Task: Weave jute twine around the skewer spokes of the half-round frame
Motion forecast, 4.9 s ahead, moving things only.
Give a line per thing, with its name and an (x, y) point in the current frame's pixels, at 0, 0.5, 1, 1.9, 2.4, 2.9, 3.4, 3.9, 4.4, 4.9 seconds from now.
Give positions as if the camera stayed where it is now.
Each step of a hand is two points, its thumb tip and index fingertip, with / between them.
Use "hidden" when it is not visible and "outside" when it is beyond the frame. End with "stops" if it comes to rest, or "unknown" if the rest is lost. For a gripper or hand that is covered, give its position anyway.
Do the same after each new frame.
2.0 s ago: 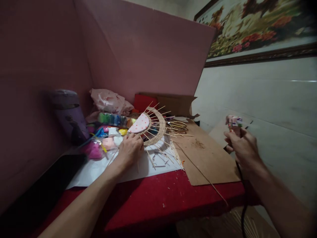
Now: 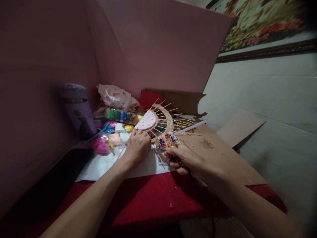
floral hot glue gun: (169, 140) (170, 140) (171, 141) (170, 140) (189, 131) (221, 137) (216, 140) (208, 145) stops
right hand: (164, 150)/(169, 153) (165, 150)/(169, 155) (166, 150)/(171, 155) (166, 151)/(170, 156) (185, 139)/(186, 145) (219, 138)/(223, 139) unknown

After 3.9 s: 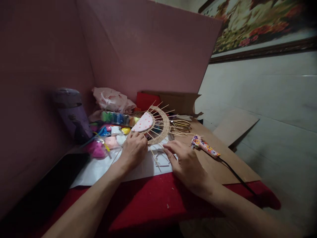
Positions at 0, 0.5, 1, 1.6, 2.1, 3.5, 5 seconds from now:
left hand: (146, 142)/(145, 146) (146, 142)/(145, 146) (149, 144)/(148, 146) (151, 144)/(153, 145) stops
right hand: (164, 150)/(160, 152) (155, 153)/(154, 158) (157, 151)/(156, 157) (158, 149)/(157, 155) (159, 149)/(157, 154) stops

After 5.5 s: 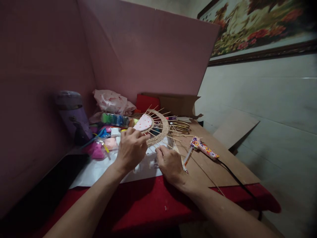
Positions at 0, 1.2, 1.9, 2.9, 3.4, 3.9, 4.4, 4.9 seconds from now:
floral hot glue gun: (202, 147) (202, 147) (202, 147) (202, 147) (200, 145) (209, 139) (217, 133) (219, 132)
left hand: (145, 141)/(150, 140) (141, 143)/(139, 142) (137, 135)/(134, 142) (138, 141)/(136, 143) (140, 143)/(139, 144) (141, 144)/(140, 145) (142, 145)/(140, 144) (143, 145)/(142, 146)
right hand: (159, 150)/(158, 154) (165, 147)/(163, 149) (165, 147)/(164, 149) (169, 150)/(168, 153) (199, 143)/(201, 143) unknown

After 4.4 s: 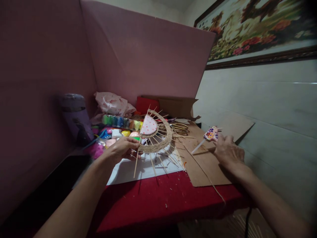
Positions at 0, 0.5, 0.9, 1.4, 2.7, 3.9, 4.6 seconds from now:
floral hot glue gun: (214, 135) (215, 133) (168, 163) (166, 162) (163, 165) stops
left hand: (143, 146)/(141, 145) (144, 146)/(143, 147) (148, 148)/(145, 148) (149, 148)/(146, 149) (148, 150)/(144, 150) stops
right hand: (214, 140)/(219, 136) (210, 143)/(210, 150) (163, 168)/(167, 181) (161, 166)/(164, 178) (158, 167)/(160, 175) (158, 168)/(158, 175) (157, 169)/(160, 177)

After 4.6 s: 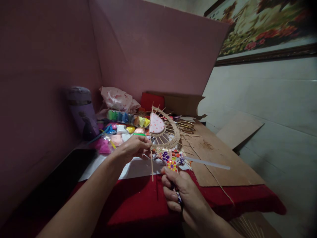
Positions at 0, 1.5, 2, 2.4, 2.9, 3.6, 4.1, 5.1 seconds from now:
floral hot glue gun: (171, 162) hidden (206, 142) (209, 144) stops

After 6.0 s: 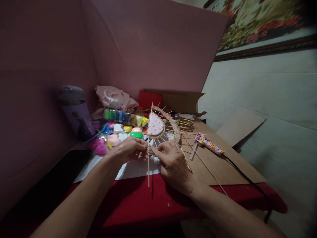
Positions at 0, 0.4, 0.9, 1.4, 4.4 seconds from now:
half-round skewer and jute frame with pink center: (162, 130) (162, 130) (161, 130) (161, 129) (149, 124)
left hand: (150, 149)/(149, 148) (152, 147)/(151, 148) (151, 149)/(150, 148) (151, 149)/(150, 148) (140, 124)/(139, 124)
right hand: (159, 157)/(151, 148) (157, 159)/(149, 149) (154, 160)/(149, 153) (155, 162)/(149, 154) (173, 166)/(165, 168)

